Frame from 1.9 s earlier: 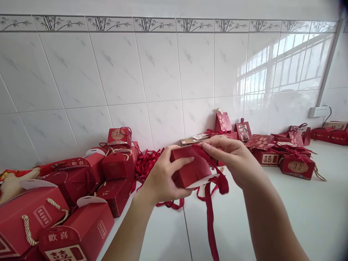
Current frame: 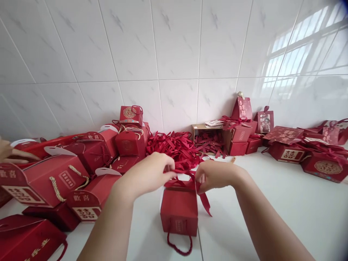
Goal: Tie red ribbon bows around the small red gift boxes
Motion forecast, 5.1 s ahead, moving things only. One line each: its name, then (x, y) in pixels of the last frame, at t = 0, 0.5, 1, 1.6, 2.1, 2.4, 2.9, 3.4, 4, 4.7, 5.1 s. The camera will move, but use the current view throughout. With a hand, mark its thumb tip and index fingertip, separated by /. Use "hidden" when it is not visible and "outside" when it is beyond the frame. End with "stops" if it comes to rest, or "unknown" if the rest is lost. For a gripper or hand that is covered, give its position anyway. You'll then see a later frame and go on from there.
red satin ribbon: (185, 181) (185, 187) (188, 187) (187, 186) (179, 184) (182, 178) (183, 178) (183, 179) (184, 179) (184, 179) (188, 147)
left hand: (177, 174)/(173, 181) (168, 151)/(161, 153) (153, 141)/(142, 145) (171, 149)/(164, 146) (162, 137)/(159, 137) (160, 134)/(158, 139) (158, 130)/(155, 128) (158, 128)/(153, 126) (162, 128)/(159, 127) (170, 133)/(165, 131) (190, 149)/(177, 140)
right hand: (200, 190)/(204, 193) (207, 173)/(227, 177) (214, 150)/(215, 159) (236, 124)/(227, 136) (214, 131)/(215, 116) (215, 130)/(215, 125) (213, 129)/(215, 132) (215, 127)/(217, 131) (219, 124)/(220, 129) (213, 127)/(212, 129) (192, 146)/(185, 145)

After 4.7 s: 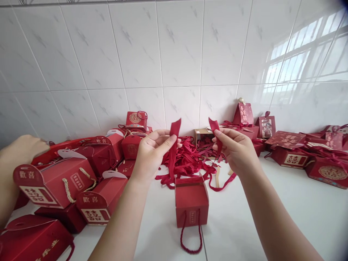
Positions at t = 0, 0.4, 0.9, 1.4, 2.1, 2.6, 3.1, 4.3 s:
small red gift box with cord handle: (192, 202) (192, 202) (192, 202) (192, 202) (191, 204) (195, 209) (196, 207) (196, 219)
red satin ribbon: (190, 180) (194, 150) (190, 156) (186, 150) (189, 181) (191, 186) (191, 187) (193, 199)
left hand: (177, 137)/(172, 135) (195, 152)/(183, 144) (188, 152)/(186, 144) (181, 141)/(181, 137) (135, 197)/(145, 193) (172, 190)/(168, 192) (183, 188)/(175, 190) (184, 198)/(173, 198)
right hand: (216, 131)/(215, 133) (197, 149)/(190, 148) (194, 153)/(186, 152) (197, 151)/(185, 144) (235, 188)/(235, 196) (214, 174)/(217, 181) (199, 188)/(206, 192) (207, 197)/(220, 202)

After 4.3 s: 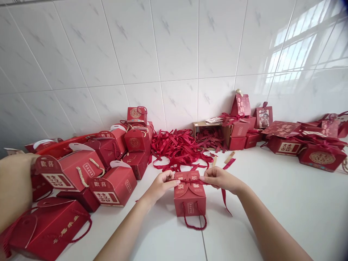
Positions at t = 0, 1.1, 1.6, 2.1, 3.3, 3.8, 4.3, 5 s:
small red gift box with cord handle: (189, 194) (198, 194) (196, 194) (201, 194) (191, 195) (189, 192) (187, 193) (186, 203)
red satin ribbon: (189, 181) (192, 171) (187, 172) (189, 171) (186, 174) (185, 171) (190, 176) (184, 192)
left hand: (181, 181)/(171, 182) (189, 170)/(184, 165) (182, 174)/(177, 181) (197, 163)/(189, 168) (183, 175)/(181, 178) (179, 168)/(174, 168) (185, 177)/(184, 179) (181, 188)/(177, 186)
right hand: (200, 179)/(212, 183) (195, 173)/(193, 177) (192, 172)/(193, 178) (189, 179)/(189, 183) (186, 176)/(184, 177) (188, 169)/(186, 179) (195, 166)/(190, 173) (199, 195)/(202, 195)

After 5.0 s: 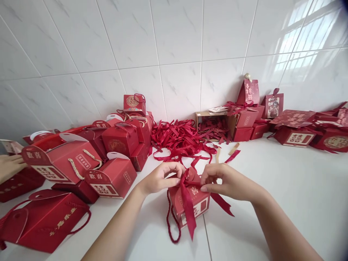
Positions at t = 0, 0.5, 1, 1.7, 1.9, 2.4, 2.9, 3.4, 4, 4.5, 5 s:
small red gift box with cord handle: (188, 199) (189, 205) (189, 206) (188, 207) (188, 207) (188, 207) (190, 206) (190, 205) stops
red satin ribbon: (185, 186) (187, 187) (185, 192) (187, 195) (187, 195) (187, 192) (191, 187) (191, 186) stops
left hand: (182, 182)/(178, 180) (181, 187)/(181, 185) (177, 183)/(178, 181) (181, 195)/(181, 189) (182, 198)/(176, 192) (185, 176)/(183, 184) (192, 181)/(186, 184) (192, 183)/(187, 184) (190, 182)/(188, 179) stops
right hand: (203, 190)/(205, 189) (195, 184)/(185, 177) (196, 189)/(179, 198) (196, 190)/(181, 201) (196, 190)/(181, 201) (194, 190)/(183, 201) (199, 181)/(202, 189) (206, 177)/(213, 184) (203, 179)/(204, 178) (200, 183)/(194, 181) (198, 178)/(191, 167)

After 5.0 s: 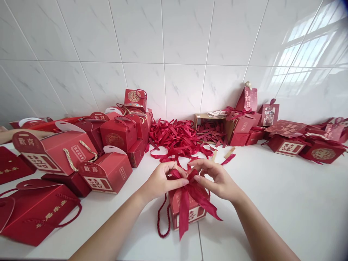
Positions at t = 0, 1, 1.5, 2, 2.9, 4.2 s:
left hand: (188, 182)/(185, 180) (188, 179)/(184, 180) (189, 178)/(187, 180) (189, 178)/(178, 184) (187, 176)/(183, 180) (183, 169)/(180, 181)
right hand: (196, 177)/(190, 166) (195, 175)/(188, 171) (191, 173)/(192, 174) (196, 173)/(194, 175) (197, 171)/(192, 170) (196, 170)/(195, 170)

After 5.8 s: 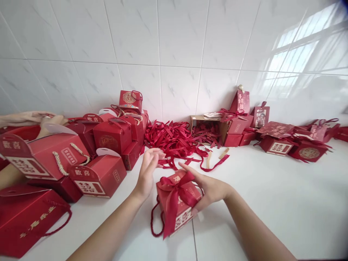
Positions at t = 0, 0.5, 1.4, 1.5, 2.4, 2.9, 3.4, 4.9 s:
small red gift box with cord handle: (178, 202) (263, 146) stops
red satin ribbon: (177, 187) (265, 136) stops
small red gift box with open flaps: (99, 175) (99, 175) (99, 175) (99, 175) (99, 172) (145, 161) (162, 160) (171, 163)
red satin ribbon: hidden hidden (181, 171) (183, 170) (192, 176) (180, 171) (177, 186) (191, 174)
left hand: (157, 154)/(160, 151) (158, 152)/(159, 150) (148, 156)/(138, 144) (148, 157)/(140, 145) (141, 164)/(130, 166) (164, 167)/(161, 166) (164, 161)/(162, 154) (172, 166)/(175, 159)
right hand: (200, 219)/(181, 162) (228, 145)/(250, 144) (184, 173)/(183, 176) (186, 170)/(184, 174) (206, 153)/(205, 156) (193, 170)/(186, 169) (178, 188)/(176, 181) (188, 162)/(189, 167)

